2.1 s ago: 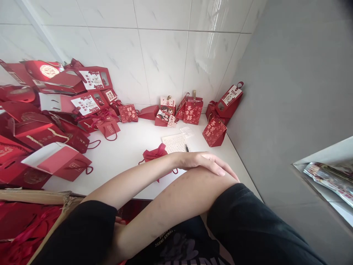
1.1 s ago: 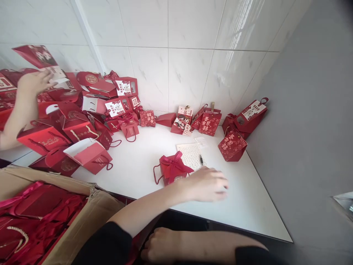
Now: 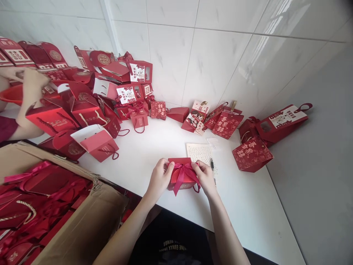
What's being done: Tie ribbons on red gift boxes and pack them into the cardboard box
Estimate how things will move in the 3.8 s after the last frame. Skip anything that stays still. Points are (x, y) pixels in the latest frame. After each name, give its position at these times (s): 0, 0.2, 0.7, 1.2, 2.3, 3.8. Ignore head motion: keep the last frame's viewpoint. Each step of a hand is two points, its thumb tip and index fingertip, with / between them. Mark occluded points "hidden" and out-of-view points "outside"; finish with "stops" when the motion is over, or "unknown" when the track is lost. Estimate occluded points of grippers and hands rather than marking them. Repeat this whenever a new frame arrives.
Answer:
red gift box with magenta ribbon bow: (181, 174) (183, 172) (187, 169) (186, 171) (188, 173) (188, 174)
left hand: (173, 162)/(170, 170) (172, 163)/(170, 171) (175, 164)/(175, 171) (174, 162)/(171, 168) (185, 168)/(186, 170) (186, 169)/(186, 171)
right hand: (191, 162)/(196, 173) (193, 162)/(197, 174) (198, 163)/(201, 174) (201, 162)/(200, 174) (197, 186)/(203, 198) (175, 192)/(177, 203)

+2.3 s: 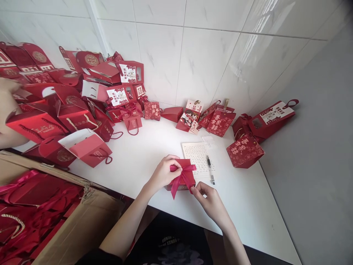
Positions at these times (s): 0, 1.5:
right hand: (192, 187)/(199, 198) (170, 194)/(173, 205)

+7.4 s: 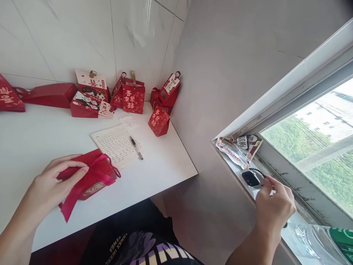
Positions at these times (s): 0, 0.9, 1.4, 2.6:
left hand: (84, 169)/(82, 168) (57, 169)/(57, 182) (61, 169)/(63, 180) (61, 175)/(67, 187)
right hand: (268, 180)/(265, 174) (98, 154)/(111, 159) (98, 156)/(115, 166) (104, 159)/(117, 165)

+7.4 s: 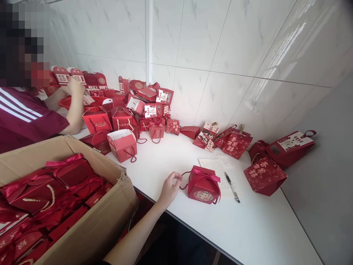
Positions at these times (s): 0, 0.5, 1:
left hand: (180, 179)/(183, 179) (180, 178)/(183, 179) (190, 169)/(185, 177)

